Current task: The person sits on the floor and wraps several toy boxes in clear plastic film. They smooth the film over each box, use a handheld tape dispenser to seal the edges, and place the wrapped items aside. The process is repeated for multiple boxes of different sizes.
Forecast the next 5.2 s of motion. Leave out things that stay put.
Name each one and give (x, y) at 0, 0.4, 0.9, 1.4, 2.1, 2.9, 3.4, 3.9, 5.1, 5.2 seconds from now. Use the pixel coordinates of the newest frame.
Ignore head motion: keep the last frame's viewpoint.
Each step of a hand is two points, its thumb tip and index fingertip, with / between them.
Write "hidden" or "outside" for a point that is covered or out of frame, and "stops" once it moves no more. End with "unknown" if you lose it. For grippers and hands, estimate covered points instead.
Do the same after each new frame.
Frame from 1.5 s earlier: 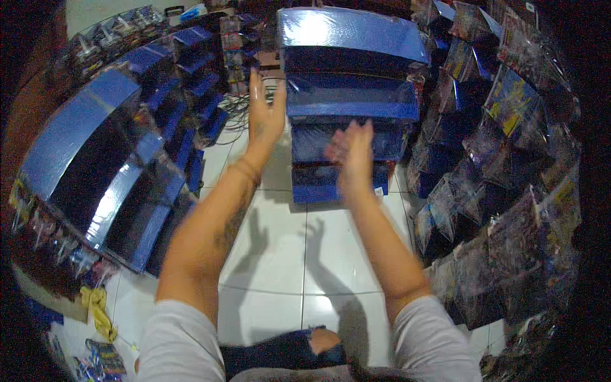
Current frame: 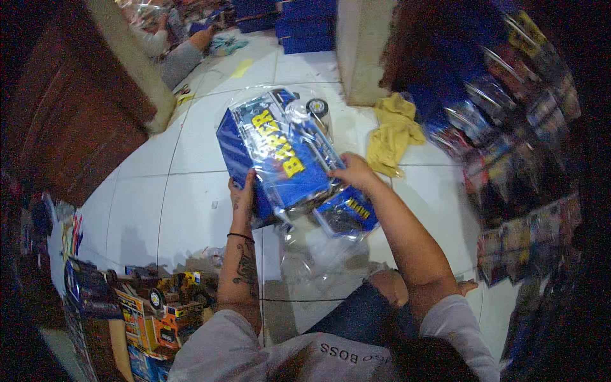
blue BAPER toy truck in clear plastic: (286, 162) (348, 181) (406, 365) outside (324, 343) outside outside outside (361, 370) (373, 367)
left hand: (252, 169)/(234, 176) (296, 132)/(281, 110) (483, 290)/(508, 254) (284, 346)/(338, 360) (211, 293)/(208, 277) (281, 138)/(282, 142) outside/(483, 369) (424, 301)/(432, 293) (351, 196)/(382, 196) (354, 196)/(385, 196)
right hand: (325, 174)/(336, 166) (353, 233)/(356, 228) outside outside outside unknown

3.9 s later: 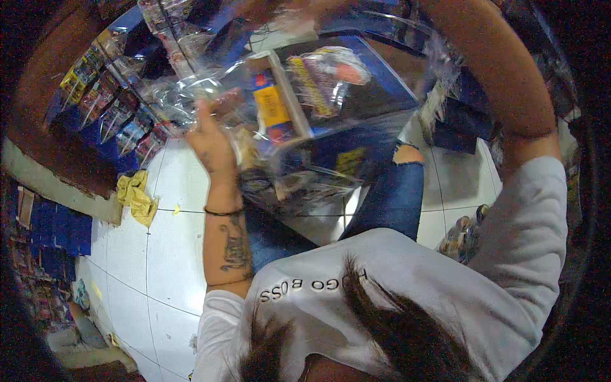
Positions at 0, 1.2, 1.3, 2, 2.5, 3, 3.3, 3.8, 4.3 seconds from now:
blue BAPER toy truck in clear plastic: (325, 110) (264, 148) (260, 138) (279, 109) (232, 125) (224, 132) (225, 129) (306, 83) (295, 90)
left hand: (198, 103)/(218, 101) (140, 147)/(155, 133) (141, 146)/(155, 131) (147, 139)/(161, 125) (130, 155)/(144, 138) (136, 148)/(147, 132) (137, 150)/(148, 134) (155, 131)/(183, 106) (159, 148)/(185, 108)
right hand: (270, 41)/(278, 41) (230, 79)/(220, 64) (213, 45)/(197, 42) (375, 91)/(358, 93) (340, 123)/(330, 131) (328, 120)/(320, 129) (348, 111)/(345, 118) outside outside

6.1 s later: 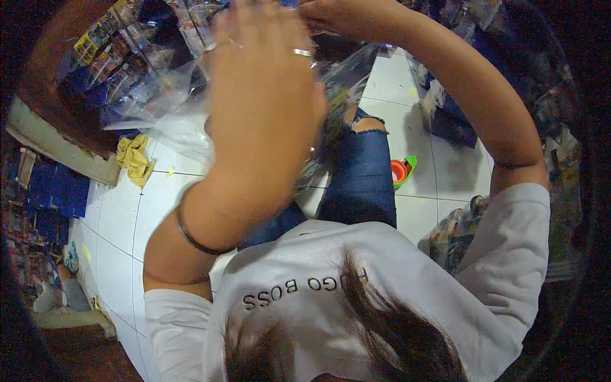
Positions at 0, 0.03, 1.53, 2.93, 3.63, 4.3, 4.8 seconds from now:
blue BAPER toy truck in clear plastic: (329, 91) (237, 86) (300, 49) (262, 86) (277, 67) (276, 88) (243, 101)
green and orange tape dispenser: (402, 171) (402, 171) (402, 171) (256, 26) (390, 124) hidden hidden
left hand: (322, 76)/(290, 15) (330, 75)/(306, 12) (330, 92)/(297, 59) (343, 95)/(310, 73) (308, 105)/(332, 69) (197, 43)/(198, 33) outside
right hand: (314, 26)/(316, 21) (313, 26)/(315, 21) (403, 155)/(423, 152) (399, 11)/outside (401, 133)/(402, 118) (296, 152)/(335, 101) (327, 173)/(326, 165)

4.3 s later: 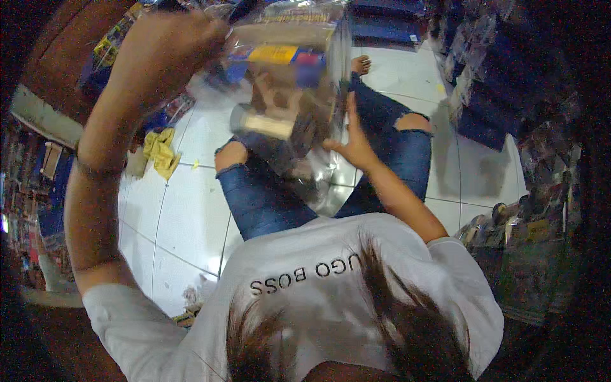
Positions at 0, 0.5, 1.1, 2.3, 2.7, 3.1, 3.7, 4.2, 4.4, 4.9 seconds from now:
blue BAPER toy truck in clear plastic: (286, 86) (257, 99) (297, 103) (307, 129) (312, 128) (307, 120) (299, 128) stops
green and orange tape dispenser: hidden hidden hidden (420, 160) (420, 160) (443, 137) (294, 66) (322, 55) (297, 58) (287, 60)
left hand: (201, 47)/(201, 37) outside (145, 99)/(143, 114) (306, 111)/(299, 108) (311, 107)/(298, 114) (310, 100)/(299, 107) (308, 104)/(308, 105) (308, 96)/(306, 96) (307, 106)/(306, 107) (311, 105)/(313, 103)
right hand: (312, 151)/(354, 98) (348, 172)/(349, 163) (409, 38)/(412, 34) (312, 104)/(316, 100) (419, 143)/(439, 134) (447, 133)/(446, 128) (294, 59)/(299, 54) (349, 42)/(349, 31) (308, 39)/(313, 38) (286, 57)/(294, 52)

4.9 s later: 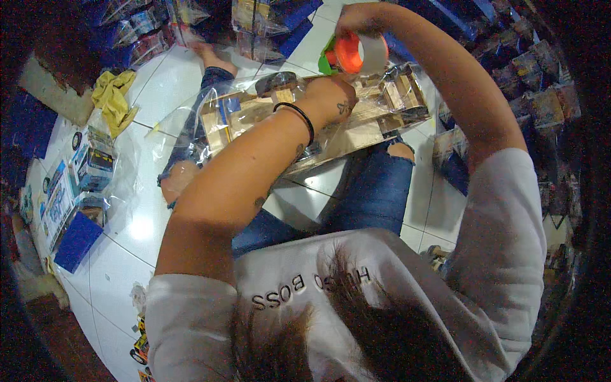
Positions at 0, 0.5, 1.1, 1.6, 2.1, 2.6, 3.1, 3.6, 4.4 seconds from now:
blue BAPER toy truck in clear plastic: (315, 122) (315, 121) (322, 117) (326, 120) (323, 115) (380, 121) (367, 169) (389, 181) (400, 190)
green and orange tape dispenser: (353, 53) (370, 78) (377, 184) (419, 182) (412, 185) stops
left hand: (341, 107)/(340, 103) (343, 104)/(340, 101) (347, 95)/(332, 96) (326, 103)/(321, 100) (342, 84)/(318, 86) (328, 39)/(332, 43) (310, 90)/(300, 68) (393, 63)/(397, 2) (377, 230)/(411, 187)
right hand: (339, 42)/(344, 39) (377, 65)/(378, 55) (379, 199)/(387, 170) (418, 186)/(428, 180) (323, 156)/(375, 139) (437, 73)/(422, 65) (453, 79)/(437, 68) (450, 51)/(458, 17) (419, 172)/(430, 168)

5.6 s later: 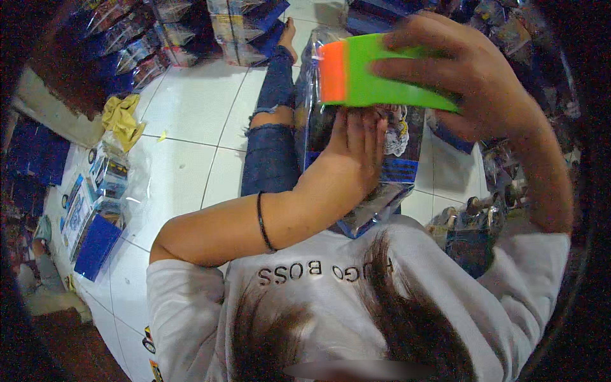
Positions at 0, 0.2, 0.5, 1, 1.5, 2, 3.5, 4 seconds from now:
blue BAPER toy truck in clear plastic: (358, 138) (362, 127) (359, 128) (361, 105) (362, 67) (394, 80) (416, 110) (425, 107)
green and orange tape dispenser: (382, 74) (463, 117) (469, 136) (408, 175) hidden hidden hidden hidden
left hand: (354, 162)/(361, 125) (352, 156)/(370, 119) (344, 174)/(370, 129) (402, 72)/(384, 42) (365, 2)/(352, 9) (353, 58)/(310, 15) (389, 157)/(427, 51) (402, 204)/(428, 50)
right hand: (430, 94)/(386, 63) (478, 144)/(461, 115) (454, 164)/(444, 151) (422, 157)/(427, 149) (442, 70)/(399, 51) (436, 4)/outside (409, 225)/(413, 132) (414, 214)/(406, 115)

